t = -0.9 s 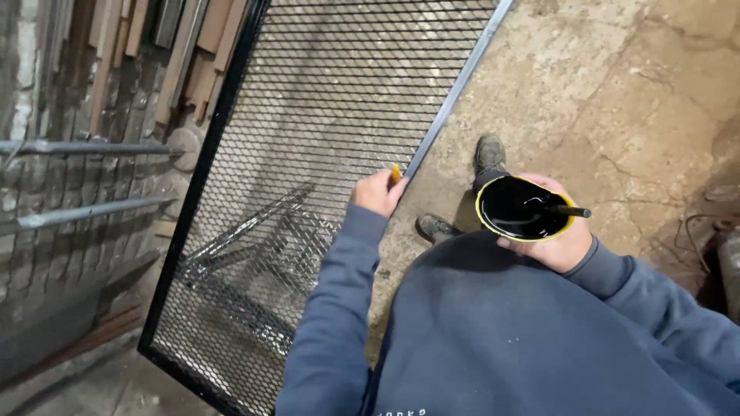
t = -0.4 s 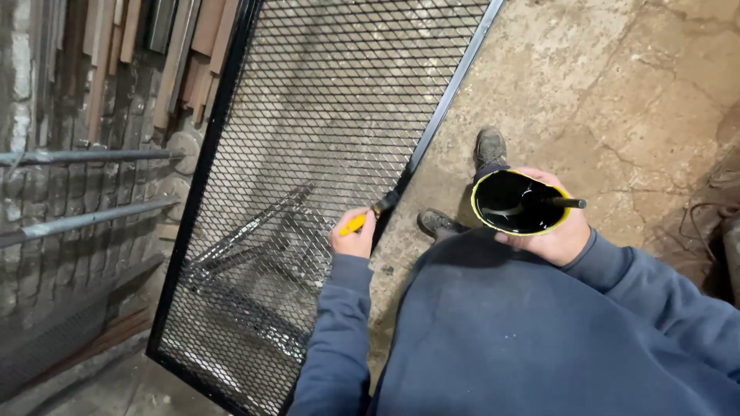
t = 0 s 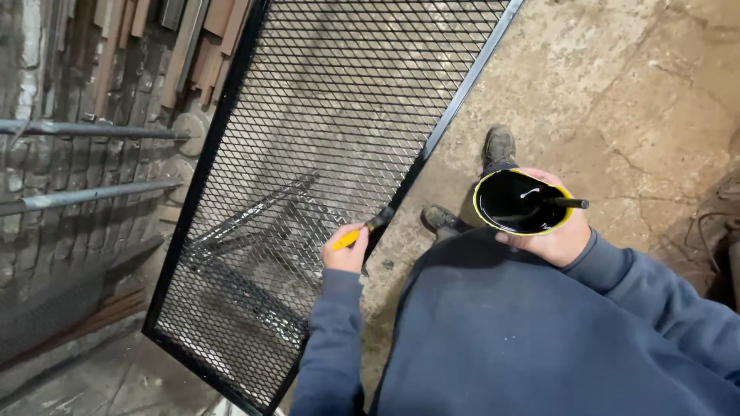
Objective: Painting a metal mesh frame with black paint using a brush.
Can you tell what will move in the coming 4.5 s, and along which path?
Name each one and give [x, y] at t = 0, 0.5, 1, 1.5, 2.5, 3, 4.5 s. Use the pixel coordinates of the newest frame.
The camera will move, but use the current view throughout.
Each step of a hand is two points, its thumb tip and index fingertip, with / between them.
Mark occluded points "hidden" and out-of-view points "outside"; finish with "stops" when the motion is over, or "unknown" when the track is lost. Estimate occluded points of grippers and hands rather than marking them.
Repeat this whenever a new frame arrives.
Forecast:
yellow-handled paintbrush: [362, 230] [388, 198] [372, 250] [374, 256] [357, 266] [420, 210] [341, 282]
yellow paint cup with stir stick: [523, 203] [530, 195] [518, 193] [505, 176] [489, 148] [508, 147] [430, 199]
left hand: [365, 226]/[362, 221] [384, 197]/[385, 198] [374, 239]/[375, 246] [372, 246]/[372, 253] [355, 257]/[353, 262] [415, 214]/[407, 211] [351, 291]/[330, 266]
right hand: [501, 240]/[514, 177] [506, 234]/[517, 166] [501, 233]/[495, 160] [489, 218]/[478, 148] [480, 197]/[460, 130] [493, 197]/[476, 135] [435, 232]/[418, 163]

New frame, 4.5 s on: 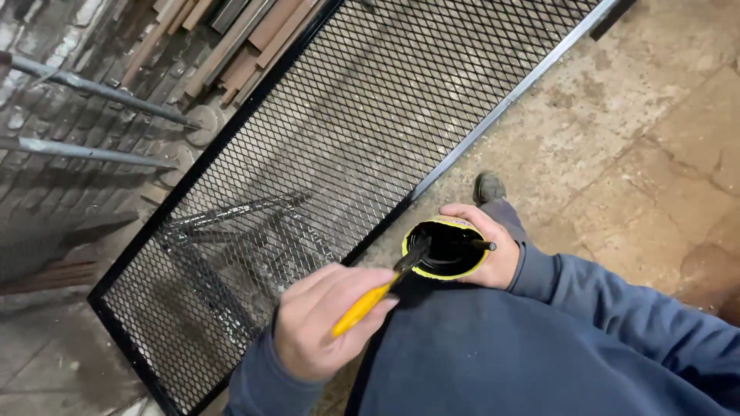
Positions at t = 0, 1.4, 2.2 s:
yellow-handled paintbrush: [384, 289] [407, 259] [373, 214]
yellow paint cup with stir stick: [445, 248] [445, 253] [521, 230]
left hand: [388, 302]/[380, 270] [411, 271]/[409, 243] [363, 219]/[365, 210]
right hand: [444, 281]/[441, 215] [444, 283]/[439, 216] [499, 264]/[513, 205]

